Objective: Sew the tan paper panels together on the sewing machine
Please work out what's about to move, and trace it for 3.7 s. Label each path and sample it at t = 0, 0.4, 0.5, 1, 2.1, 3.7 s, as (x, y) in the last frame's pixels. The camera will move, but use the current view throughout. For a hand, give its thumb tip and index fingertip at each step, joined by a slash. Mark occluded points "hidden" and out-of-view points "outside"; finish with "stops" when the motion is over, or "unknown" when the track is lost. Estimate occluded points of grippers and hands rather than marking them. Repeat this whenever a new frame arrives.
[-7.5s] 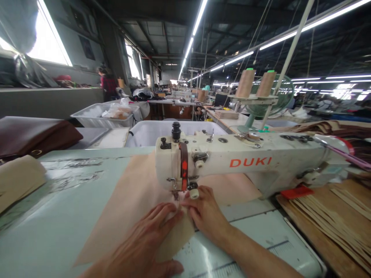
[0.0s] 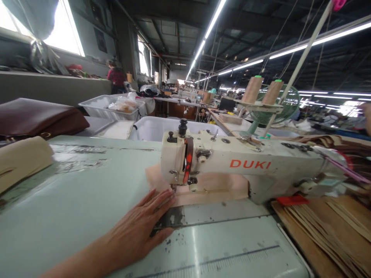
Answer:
tan panel with zipper: (200, 189) (199, 189) (198, 188) (197, 190) (199, 184) outside
left hand: (168, 230)/(177, 199) (169, 230)/(177, 199) (169, 230)/(177, 199) (168, 230)/(177, 203) (168, 229)/(179, 198) outside

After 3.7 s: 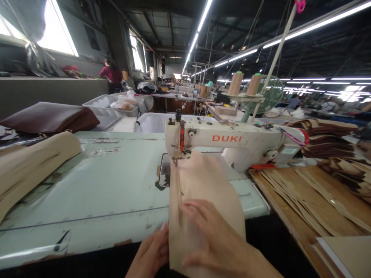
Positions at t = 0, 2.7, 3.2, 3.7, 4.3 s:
tan panel with zipper: (203, 205) (199, 177) (199, 176) (197, 175) (197, 184)
left hand: (169, 224)/(177, 227) (174, 193)/(180, 171) (171, 185)/(178, 170) (176, 192)/(179, 186) (168, 197)/(181, 187)

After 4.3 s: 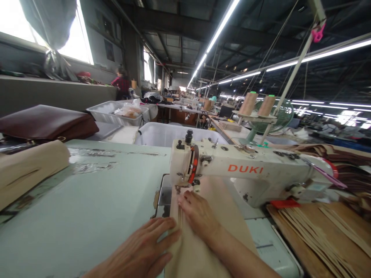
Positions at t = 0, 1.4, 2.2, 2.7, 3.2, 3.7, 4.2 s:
tan panel with zipper: (206, 228) (205, 208) (203, 196) (199, 194) (199, 204) (203, 221) (207, 221)
right hand: (183, 204)/(178, 202) (186, 208)/(178, 197) (190, 208)/(178, 201) (189, 204)/(181, 198) (190, 190)/(189, 193) (186, 214)/(184, 196) (182, 210)/(180, 194)

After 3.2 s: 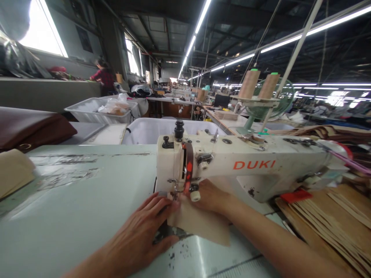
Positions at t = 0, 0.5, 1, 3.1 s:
tan panel with zipper: (200, 210) (206, 231) (211, 230) outside
left hand: (175, 238)/(183, 206) (172, 244)/(181, 211) (164, 239)/(179, 207) outside/(135, 242)
right hand: (188, 194)/(187, 196) (185, 225)/(181, 202) (180, 221)/(177, 200) (202, 254)/(202, 244)

